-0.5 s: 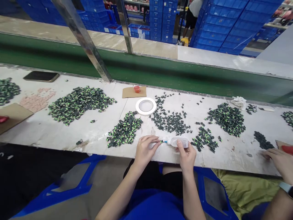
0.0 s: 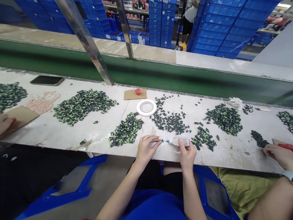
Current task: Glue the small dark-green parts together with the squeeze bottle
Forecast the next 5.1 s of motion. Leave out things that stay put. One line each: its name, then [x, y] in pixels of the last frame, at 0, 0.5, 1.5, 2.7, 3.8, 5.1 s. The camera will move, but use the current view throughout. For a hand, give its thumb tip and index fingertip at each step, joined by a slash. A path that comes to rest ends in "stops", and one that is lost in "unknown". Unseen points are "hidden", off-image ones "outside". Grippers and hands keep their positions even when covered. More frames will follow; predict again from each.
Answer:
small squeeze glue bottle with blue tip: [180, 141] [153, 130] [150, 129] stops
small dark-green part with lime markings: [162, 141] [163, 142] [165, 145] [168, 147] [168, 149] hidden
left hand: [160, 142]/[159, 140] [158, 146]/[159, 145] [163, 146]/[164, 146] [169, 148]/[167, 146] [167, 153]/[165, 141] [141, 126]/[143, 123]
right hand: [181, 139]/[180, 143] [148, 135]/[155, 126] [179, 139]/[176, 133] [174, 147]/[171, 147] [170, 153]/[171, 148] [149, 130]/[154, 124]

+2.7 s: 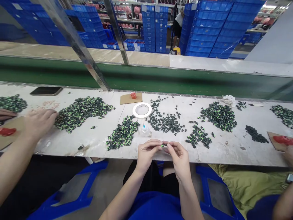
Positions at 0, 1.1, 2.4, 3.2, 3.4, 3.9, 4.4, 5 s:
small squeeze glue bottle with blue tip: [144, 130] [144, 130] [143, 127] [177, 139] [175, 140] [179, 139] [173, 139] [173, 138]
left hand: [163, 147]/[162, 145] [161, 151]/[159, 140] [136, 128]/[139, 125] [159, 142]/[159, 137] [156, 141]/[157, 135] [159, 141]/[161, 140] [157, 142]/[158, 136] [157, 141]/[158, 138]
right hand: [167, 145]/[166, 145] [164, 152]/[165, 146] [144, 131]/[149, 125] [176, 139]/[177, 138] [173, 137]/[174, 140] [178, 137]/[180, 144] [171, 138]/[172, 141] [171, 136]/[172, 140]

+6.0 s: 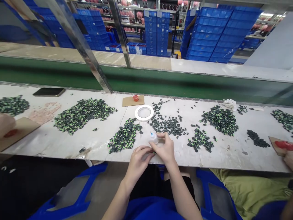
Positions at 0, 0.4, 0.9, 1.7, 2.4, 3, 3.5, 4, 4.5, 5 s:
small squeeze glue bottle with blue tip: [153, 138] [160, 139] [153, 139] stops
small dark-green part with lime markings: [157, 149] [155, 150] [156, 151] [159, 148] [162, 151] [166, 153] [169, 153] [171, 152] [170, 157] hidden
left hand: [153, 152]/[154, 150] [153, 152]/[154, 150] [154, 152]/[156, 150] [156, 149]/[157, 145] [160, 151]/[161, 144] [163, 154]/[164, 146] [166, 154]/[166, 146] [167, 156]/[165, 143] [166, 157]/[170, 148] [166, 157]/[170, 148]
right hand: [151, 142]/[159, 138] [157, 145]/[163, 139] [169, 136]/[167, 136] [162, 149]/[160, 148] [162, 155]/[161, 151] [166, 157]/[166, 157] [170, 155]/[174, 149] [172, 154]/[181, 146] [173, 158]/[177, 149] [193, 146]/[188, 146]

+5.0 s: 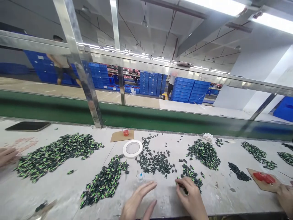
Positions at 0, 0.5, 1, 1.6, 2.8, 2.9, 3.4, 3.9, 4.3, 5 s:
small squeeze glue bottle with blue tip: [141, 177] [141, 177] [138, 177] [165, 181] [169, 179] [167, 179] [163, 179] [163, 179] [164, 180] [140, 170]
small dark-green part with lime markings: hidden hidden hidden hidden [146, 183] [147, 182] [147, 182] [147, 182] [147, 182] [139, 187]
left hand: [151, 199]/[155, 186] [104, 182]/[105, 177] [117, 155]/[120, 154] [125, 161]/[127, 163] [144, 186]/[149, 174] [145, 185]/[148, 174] [146, 185]/[146, 177] [146, 185]/[146, 177] [145, 185]/[146, 177] [139, 189]/[140, 189]
right hand: [179, 184]/[175, 183] [190, 166]/[190, 164] [135, 186]/[139, 172] [162, 185]/[163, 180] [168, 175]/[168, 182] [165, 175]/[166, 182] [161, 176]/[161, 181] [161, 176]/[161, 180] [161, 176]/[162, 181] [137, 175]/[145, 166]

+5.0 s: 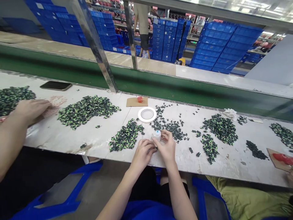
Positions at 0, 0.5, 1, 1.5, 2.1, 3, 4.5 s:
small dark-green part with lime markings: [156, 147] [156, 148] [160, 144] [160, 143] [160, 143] [161, 145] [162, 147]
left hand: [156, 148]/[157, 149] [153, 149]/[155, 148] [159, 146]/[161, 143] [158, 145]/[161, 143] [158, 144]/[161, 143] [160, 146]/[162, 144] [159, 147]/[163, 147]
right hand: [154, 139]/[161, 133] [167, 138]/[168, 137] [171, 137]/[170, 137] [166, 142]/[165, 143] [165, 145]/[162, 144] [163, 145]/[160, 146] [162, 149]/[162, 150]

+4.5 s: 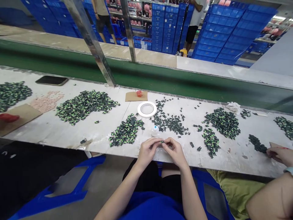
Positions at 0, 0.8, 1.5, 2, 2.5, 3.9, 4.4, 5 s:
small squeeze glue bottle with blue tip: [156, 130] [156, 130] [179, 132] [176, 138] [173, 139] [154, 131] stops
small dark-green part with lime markings: hidden hidden hidden [159, 138] [159, 138] [153, 147] [163, 146] [165, 144]
left hand: [160, 142]/[164, 141] [141, 129]/[146, 128] [158, 138]/[159, 137] [157, 138]/[158, 135] [157, 138]/[158, 137] [150, 148]/[152, 147] [162, 147]/[163, 144] [162, 145]/[164, 145]
right hand: [163, 144]/[162, 145] [185, 141]/[195, 136] [174, 136]/[179, 135] [174, 136]/[176, 140] [173, 136]/[174, 141] [152, 138]/[158, 130] [178, 138]/[177, 140] [172, 141]/[170, 139]

